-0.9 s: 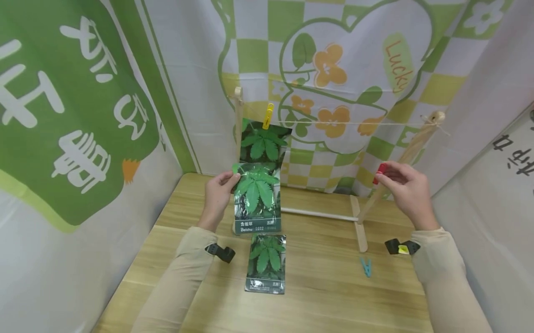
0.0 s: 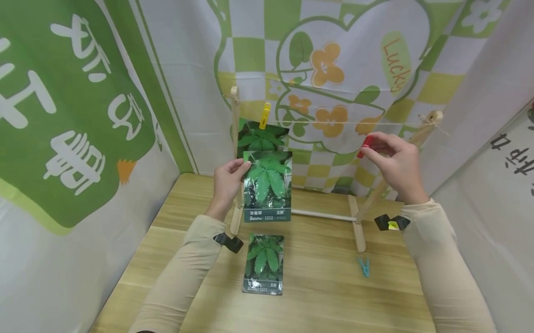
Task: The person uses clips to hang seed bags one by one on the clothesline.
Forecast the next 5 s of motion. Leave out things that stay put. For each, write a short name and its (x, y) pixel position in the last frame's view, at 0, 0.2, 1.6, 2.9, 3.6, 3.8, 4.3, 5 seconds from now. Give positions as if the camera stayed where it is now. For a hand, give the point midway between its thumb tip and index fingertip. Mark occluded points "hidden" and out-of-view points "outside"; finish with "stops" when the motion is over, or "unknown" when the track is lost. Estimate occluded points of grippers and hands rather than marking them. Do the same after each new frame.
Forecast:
green seed bag: (268, 186) (271, 184) (297, 172) (311, 161) (313, 157) stops
red clip: (365, 146) (363, 140) (329, 114) (320, 121) (321, 123) (321, 123) (321, 127) (320, 128)
left hand: (243, 161) (246, 159) (273, 149) (287, 140) (291, 139) (289, 139) (285, 141) (281, 144)
right hand: (354, 144) (351, 138) (321, 108) (311, 115) (313, 119) (312, 119) (317, 121) (321, 126)

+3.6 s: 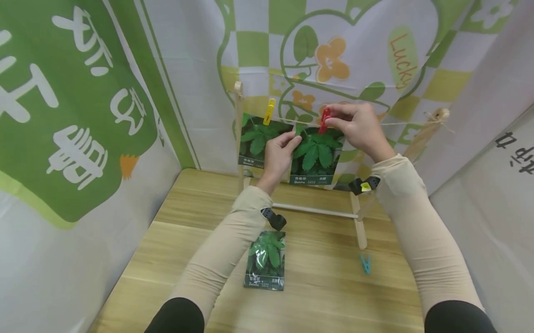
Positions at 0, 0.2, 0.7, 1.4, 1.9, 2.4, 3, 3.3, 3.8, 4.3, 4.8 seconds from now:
left hand: (294, 136) (293, 136) (288, 138) (284, 140) (283, 146) (277, 154) (272, 163) (269, 169) (264, 179) (258, 186) (254, 192)
right hand: (317, 116) (316, 116) (321, 118) (325, 123) (327, 135) (329, 147) (332, 160) (335, 167) (342, 176) (347, 184) (353, 195)

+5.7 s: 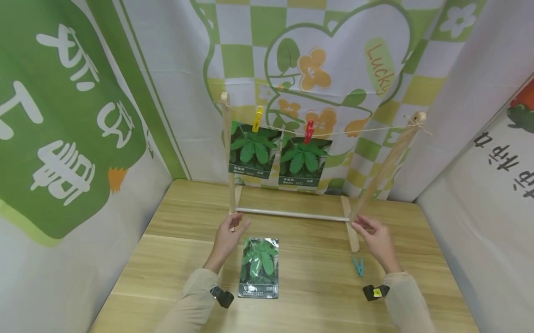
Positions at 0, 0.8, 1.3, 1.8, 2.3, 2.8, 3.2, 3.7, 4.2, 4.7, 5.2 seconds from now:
green seed bag: (259, 267) (259, 267) (259, 267) (259, 267) (259, 267) (261, 269) (262, 270) (261, 269) (260, 272) (264, 267) (271, 261)
blue clip: (359, 266) (359, 266) (359, 266) (359, 266) (359, 266) (362, 262) (361, 261) (358, 258) (358, 256) (359, 251) (356, 243)
left hand: (239, 216) (238, 228) (240, 234) (245, 239) (248, 242) (254, 244) (253, 245) (248, 243) (246, 243) (247, 239) (252, 234)
right hand: (346, 218) (345, 231) (344, 239) (347, 247) (350, 255) (347, 258) (344, 260) (341, 261) (342, 258) (343, 248) (343, 238)

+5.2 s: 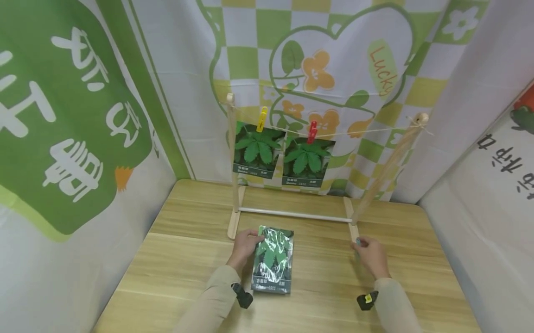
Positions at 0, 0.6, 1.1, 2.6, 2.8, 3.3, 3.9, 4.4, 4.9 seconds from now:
green seed bag: (274, 260) (279, 255) (279, 252) (278, 234) (278, 231) (278, 220) (279, 210) (280, 201) (288, 195)
blue clip: (359, 242) (360, 236) (360, 234) (361, 220) (362, 217) (363, 210) (368, 198) (372, 188) (375, 175)
left hand: (255, 234) (259, 230) (259, 228) (256, 210) (255, 208) (253, 199) (253, 190) (253, 183) (261, 177)
right hand: (346, 239) (346, 233) (346, 230) (351, 213) (351, 209) (353, 201) (357, 191) (361, 181) (364, 167)

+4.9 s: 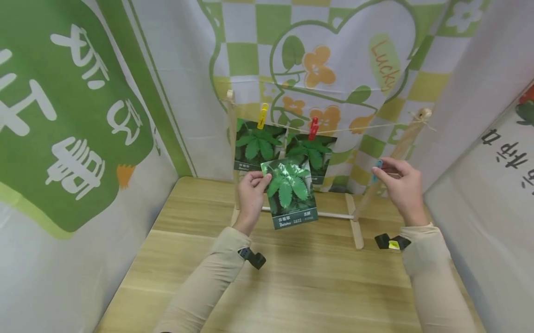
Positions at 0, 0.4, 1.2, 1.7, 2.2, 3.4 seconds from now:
green seed bag: (290, 192) (298, 193) (315, 188) (318, 184) (325, 181) (353, 170)
blue clip: (376, 172) (376, 156) (376, 140) (372, 133) (373, 121) (367, 126)
left hand: (262, 174) (272, 175) (290, 168) (294, 165) (302, 162) (326, 153)
right hand: (366, 164) (365, 151) (365, 134) (362, 129) (365, 118) (360, 119)

